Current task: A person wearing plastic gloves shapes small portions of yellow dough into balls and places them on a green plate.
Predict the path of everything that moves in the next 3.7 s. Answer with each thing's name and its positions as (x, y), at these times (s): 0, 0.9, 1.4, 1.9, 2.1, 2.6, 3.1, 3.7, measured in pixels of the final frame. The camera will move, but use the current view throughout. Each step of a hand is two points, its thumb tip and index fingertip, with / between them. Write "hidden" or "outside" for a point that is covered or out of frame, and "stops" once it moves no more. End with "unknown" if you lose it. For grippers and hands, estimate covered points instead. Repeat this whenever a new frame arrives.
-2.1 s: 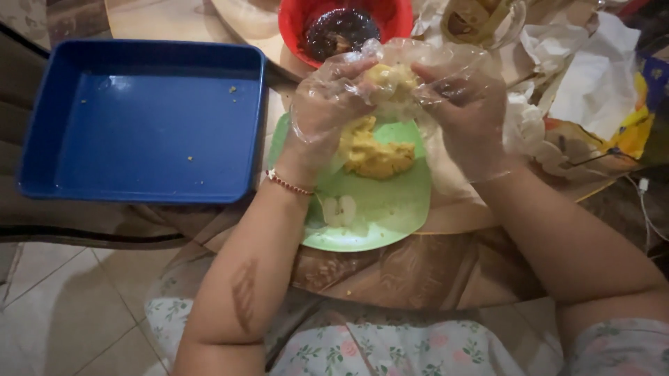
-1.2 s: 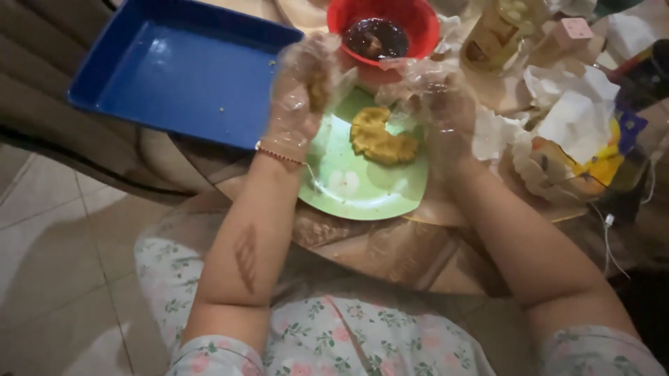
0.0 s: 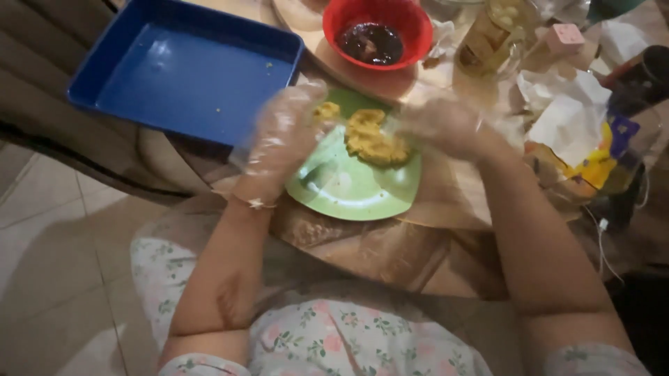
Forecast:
large lump of yellow dough: (374, 140) (368, 130) (354, 129) (358, 134) (352, 151) stops
left hand: (342, 126)/(330, 92) (367, 148)/(358, 126) (350, 117)/(354, 112) (345, 107)/(344, 101) (353, 123)/(341, 105) (395, 146)/(391, 124) (389, 140)/(384, 129) (388, 140)/(378, 134)
right hand: (396, 135)/(404, 119) (382, 141)/(394, 130) (386, 129)/(383, 116) (408, 133)/(403, 136) (426, 91)/(416, 86) (443, 84)/(443, 89) (432, 97)/(442, 88) (455, 83)/(440, 94)

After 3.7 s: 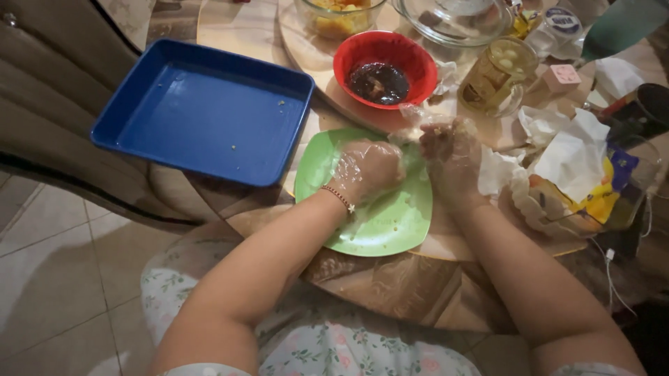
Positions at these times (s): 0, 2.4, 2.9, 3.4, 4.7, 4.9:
left hand: (394, 171)/(384, 165) (440, 238)/(479, 238) (505, 248)/(509, 247) (496, 247)/(500, 244) (340, 229)/(338, 235) (331, 237)/(341, 219)
right hand: (458, 120)/(444, 130) (392, 164)/(398, 131) (378, 183)/(385, 154) (347, 217)/(342, 174) (423, 136)/(455, 85) (577, 148)/(419, 146)

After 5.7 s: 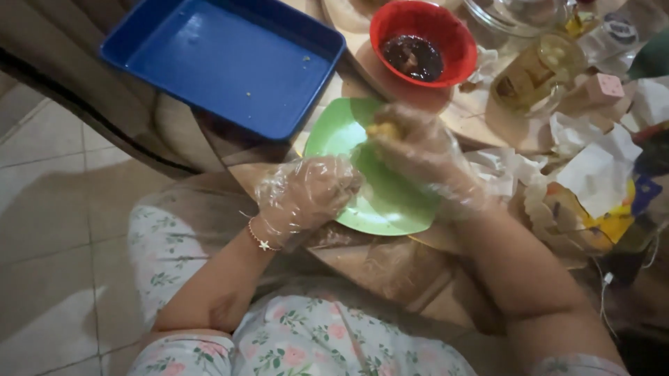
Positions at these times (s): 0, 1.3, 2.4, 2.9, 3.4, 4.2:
large lump of yellow dough: (385, 133) hidden hidden (396, 143) hidden hidden
left hand: (344, 187)/(343, 173) (349, 168)/(345, 172) (349, 177)/(345, 180) (351, 184)/(347, 185) (358, 182)/(355, 182) (355, 184)/(353, 183)
right hand: (370, 142)/(370, 118) (376, 140)/(384, 146) (374, 152)/(393, 157) (392, 118)/(393, 122) (367, 181)/(376, 168) (364, 161)/(385, 162)

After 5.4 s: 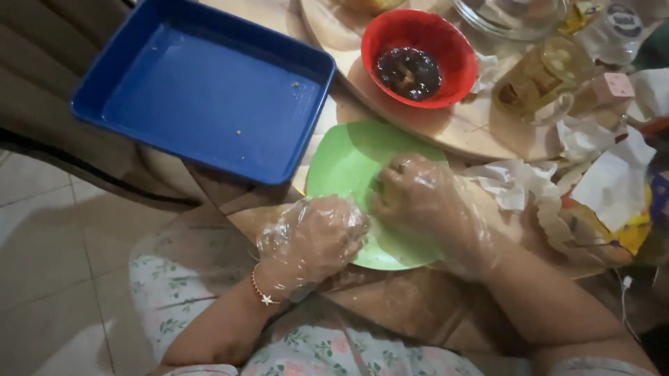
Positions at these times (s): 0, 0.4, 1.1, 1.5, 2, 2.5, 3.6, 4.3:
left hand: (356, 229)/(356, 224) (351, 243)/(360, 228) (362, 231)/(353, 216) (350, 231)/(351, 223) (338, 226)/(352, 213) (354, 242)/(356, 228) (352, 236)/(351, 223) (351, 232)/(346, 224)
right hand: (375, 207)/(383, 199) (368, 187)/(387, 181) (368, 203)/(366, 185) (366, 211)/(378, 193) (358, 190)/(380, 184) (360, 191)/(353, 162) (358, 206)/(356, 194) (357, 203)/(355, 191)

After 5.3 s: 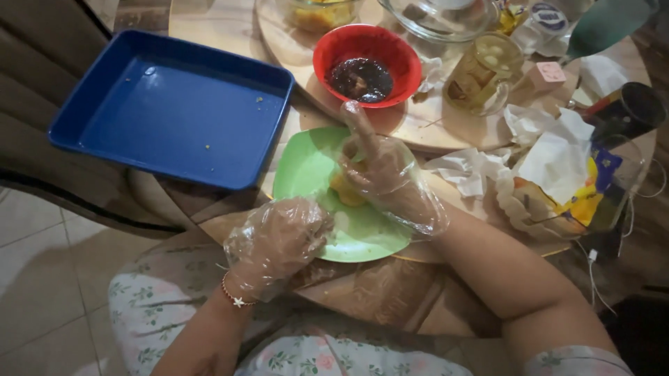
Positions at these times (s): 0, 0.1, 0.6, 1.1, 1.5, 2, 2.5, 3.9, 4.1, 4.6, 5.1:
large lump of yellow dough: (350, 185) (350, 187) hidden hidden hidden hidden hidden hidden hidden (357, 164) hidden
left hand: (321, 242)/(314, 230) (324, 240)/(318, 227) (327, 229)/(317, 216) (328, 233)/(313, 221) (315, 225)/(312, 215) (314, 229)/(320, 218) (320, 226)/(327, 214) (322, 223)/(317, 210) (325, 218)/(315, 224) (320, 230)/(315, 219) (331, 231)/(320, 227)
right hand: (342, 165)/(350, 108) (345, 160)/(352, 109) (320, 190)/(322, 180) (320, 189)/(321, 183) (318, 195)/(319, 181) (321, 190)/(316, 177) (319, 193)/(312, 177) (325, 204)/(317, 169) (331, 187)/(334, 178) (340, 164)/(341, 149) (332, 214)/(331, 183)

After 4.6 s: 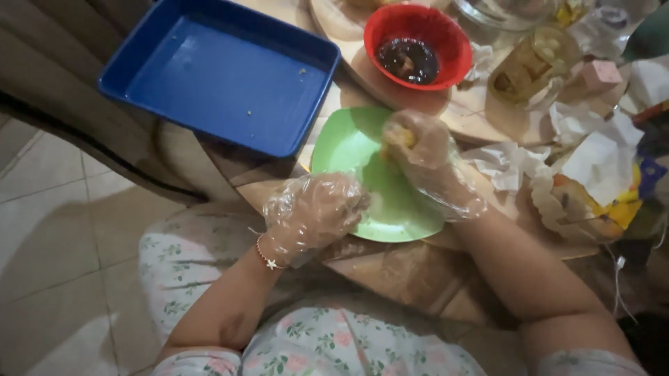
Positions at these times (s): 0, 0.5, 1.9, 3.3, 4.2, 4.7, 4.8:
large lump of yellow dough: (399, 142) hidden (397, 158) (389, 144) (394, 148) (397, 150) (410, 153)
left hand: (360, 202)/(356, 191) (366, 206)/(356, 201) (348, 195)/(352, 182) (355, 213)/(358, 199) (352, 233)/(351, 214) (351, 207)/(339, 198) (346, 214)/(339, 205)
right hand: (383, 141)/(384, 125) (366, 190)/(368, 160) (406, 142)/(402, 153) (396, 116)/(394, 131) (359, 171)/(373, 166) (402, 124)/(387, 128) (409, 126)/(399, 134)

